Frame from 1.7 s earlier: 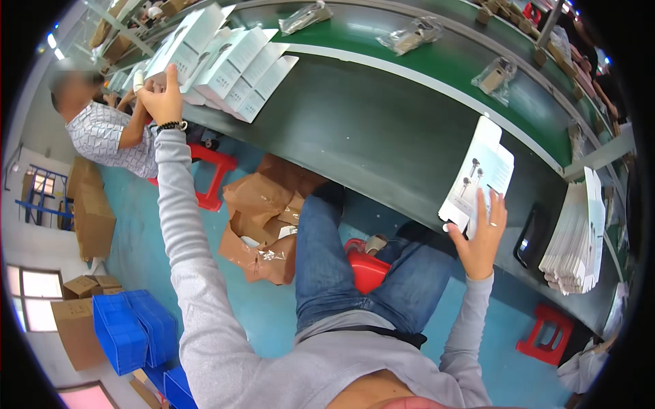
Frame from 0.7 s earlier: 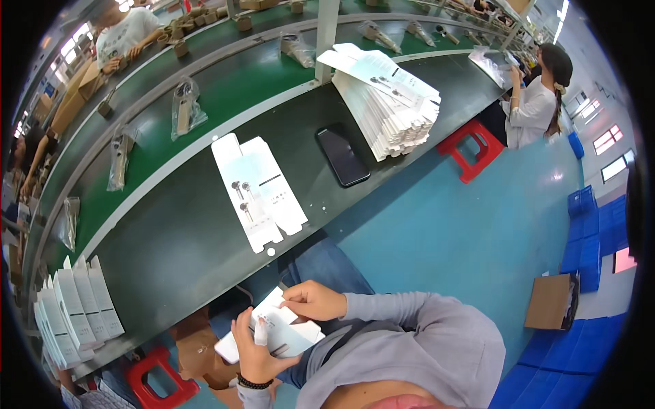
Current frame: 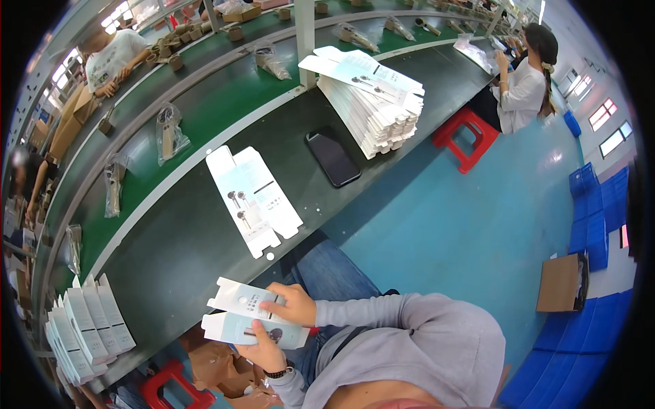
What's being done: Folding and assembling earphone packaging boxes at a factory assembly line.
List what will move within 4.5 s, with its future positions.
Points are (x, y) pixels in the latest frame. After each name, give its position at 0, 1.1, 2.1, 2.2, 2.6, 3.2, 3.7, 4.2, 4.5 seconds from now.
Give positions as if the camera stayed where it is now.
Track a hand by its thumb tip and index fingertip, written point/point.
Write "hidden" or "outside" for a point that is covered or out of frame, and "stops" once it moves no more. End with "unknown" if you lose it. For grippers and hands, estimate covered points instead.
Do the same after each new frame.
white earphone box: (256, 317) (260, 322) (247, 343) (248, 341) (248, 347) (234, 353) (66, 352) (73, 347) (73, 347)
white earphone box: (253, 200) (253, 200) (253, 200) (253, 200) (253, 200) (253, 200) (248, 195) (254, 225) (265, 321)
left hand: (257, 322)/(239, 317) (272, 332)/(250, 316) (252, 338)/(240, 329) (250, 339)/(238, 330) (285, 344)/(218, 347) (263, 369)/(192, 359) unknown
right hand: (263, 305)/(264, 296) (280, 340)/(255, 296) (259, 323)/(251, 320) (261, 320)/(251, 319) (257, 335)/(249, 322) (265, 351)/(236, 317) (254, 274)/(223, 237) (294, 269)/(282, 254) (271, 312)/(267, 321)

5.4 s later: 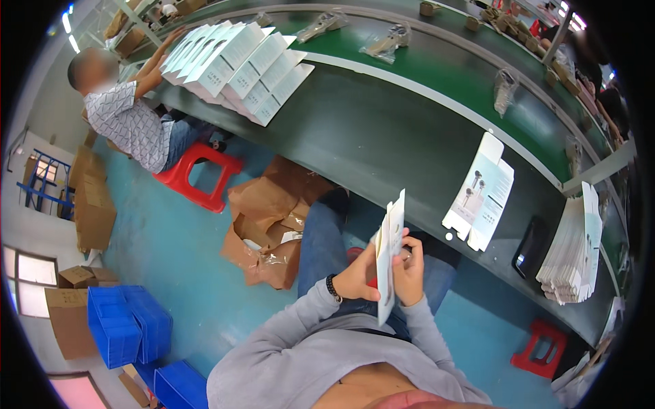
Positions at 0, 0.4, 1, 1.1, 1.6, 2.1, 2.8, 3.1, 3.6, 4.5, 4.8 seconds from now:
white earphone box: (389, 256) (406, 255) (394, 260) (396, 260) (377, 264) (383, 259) (311, 114) (296, 95) stops
white earphone box: (481, 192) (481, 192) (481, 192) (481, 192) (481, 192) (481, 192) (481, 189) (476, 203) (413, 252) (398, 242) (382, 246)
left hand: (384, 298)/(392, 226) (394, 289)/(392, 239) (390, 264)/(390, 240) (391, 265)/(394, 244) (400, 287)/(400, 256) (400, 286)/(395, 244) (283, 133)/(248, 116) (278, 120)/(238, 121) (406, 293)/(430, 278) (388, 258)/(387, 237) (380, 287)/(376, 222)
right hand: (395, 254)/(403, 240) (394, 277)/(419, 233) (405, 268)/(411, 244) (411, 269)/(418, 243) (380, 265)/(386, 255) (392, 267)/(399, 239) (441, 241)/(470, 213) (444, 262)/(453, 243) (474, 290)/(476, 287) (407, 251)/(414, 243) (404, 254)/(420, 226)

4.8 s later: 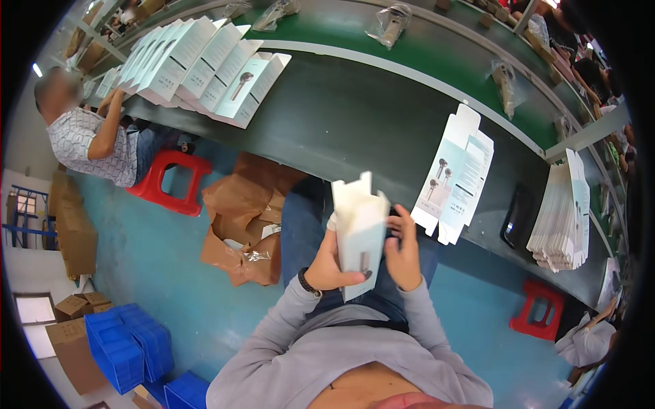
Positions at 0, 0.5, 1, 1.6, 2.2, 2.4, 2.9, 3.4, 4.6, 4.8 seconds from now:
white earphone box: (360, 235) (388, 249) (379, 257) (360, 256) (337, 248) (262, 122) (229, 80) (259, 67) stops
white earphone box: (451, 176) (451, 176) (451, 176) (451, 176) (451, 176) (453, 171) (456, 174) (373, 258) (397, 248) (391, 261)
left hand: (364, 278)/(352, 209) (378, 299)/(390, 239) (370, 261)/(348, 226) (381, 293)/(367, 245) (340, 274)/(329, 210) (227, 151)/(177, 134) (244, 115)/(194, 119) (365, 289)/(391, 252) (391, 295)/(383, 239) (385, 305)/(387, 251)
right hand: (385, 240)/(400, 208) (371, 272)/(395, 208) (388, 257)/(390, 233) (362, 260)/(368, 250) (363, 285)/(374, 238) (411, 234)/(435, 199) (441, 241)/(444, 224) (409, 266)/(394, 268) (378, 273)/(407, 223) (377, 279)/(402, 225)

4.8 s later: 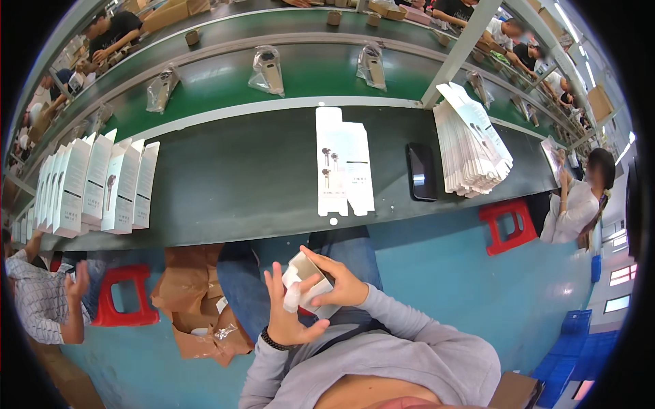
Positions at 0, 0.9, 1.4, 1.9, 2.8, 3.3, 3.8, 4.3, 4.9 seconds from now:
white earphone box: (309, 283) (290, 285) (286, 279) (271, 280) (229, 288) (119, 211) (71, 191) (78, 184) (78, 184)
white earphone box: (344, 165) (344, 165) (344, 165) (344, 165) (344, 165) (341, 160) (352, 162) (358, 167) (303, 277)
left hand: (330, 321)/(295, 278) (326, 305)/(277, 283) (325, 291)/(298, 265) (312, 290)/(284, 264) (240, 333)/(180, 280) (110, 249)/(86, 251) (73, 203)/(57, 224) (147, 210)/(114, 218) (315, 306)/(318, 268)
right hand: (310, 305)/(303, 247) (297, 281)/(286, 271) (296, 274)/(292, 265) (283, 276)/(279, 261) (263, 313)/(244, 266) (313, 230)/(317, 183) (352, 228)/(346, 201) (364, 226)/(361, 213) (350, 257)/(349, 251)

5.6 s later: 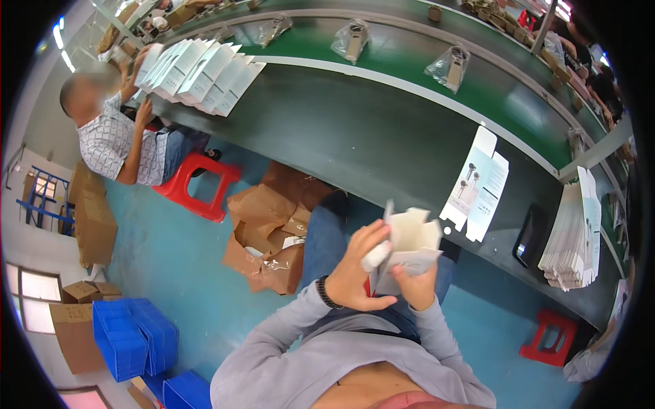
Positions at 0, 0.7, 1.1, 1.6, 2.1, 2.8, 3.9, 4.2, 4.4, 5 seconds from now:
white earphone box: (407, 248) (387, 259) (385, 259) (375, 258) (327, 209) (189, 63) stops
white earphone box: (476, 185) (476, 185) (476, 185) (476, 185) (476, 185) (478, 184) (440, 247) (463, 261) (445, 252) (442, 235)
left hand: (394, 297)/(396, 243) (389, 262)/(385, 236) (399, 274)/(395, 244) (393, 302)/(388, 253) (293, 230)/(260, 166) (183, 74)/(151, 83) (423, 251)/(423, 218) (433, 301)/(438, 247) (415, 311)/(429, 256) (419, 287)/(432, 229)
right hand: (391, 269)/(416, 227) (399, 277)/(407, 239) (401, 266)/(399, 249) (381, 259)/(391, 247) (384, 266)/(400, 216) (455, 240)/(459, 217) (457, 275)/(471, 240) (461, 250)/(467, 237) (462, 258)/(464, 235) (411, 267)/(450, 219)

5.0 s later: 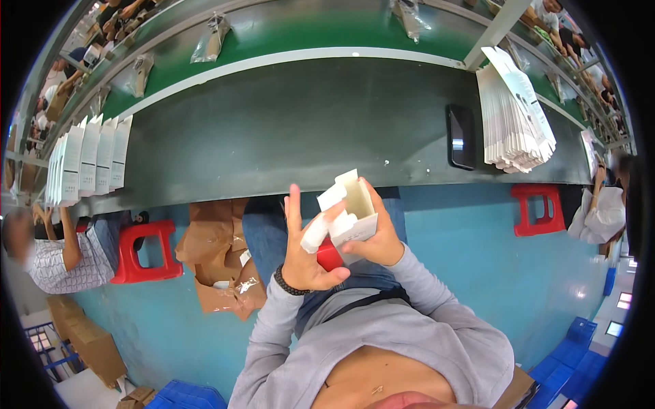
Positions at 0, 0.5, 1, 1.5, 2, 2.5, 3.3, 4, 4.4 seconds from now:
white earphone box: (348, 213) (330, 234) (330, 232) (313, 252) (315, 262) (290, 268) (264, 252) (124, 174) (132, 148)
left hand: (354, 273)/(338, 209) (332, 233)/(304, 204) (324, 231)/(322, 209) (356, 260)/(320, 215) (355, 262)/(322, 225) (346, 282)/(294, 246) (305, 292)/(207, 250) (120, 202)/(94, 209) (133, 172)/(121, 190)
right hand: (340, 252)/(357, 182) (340, 227)/(341, 198) (341, 218)/(335, 213) (324, 234)/(326, 219) (321, 243)/(320, 224) (311, 255)/(299, 226) (300, 268)/(290, 217) (376, 174)/(381, 134) (482, 150)/(506, 126)

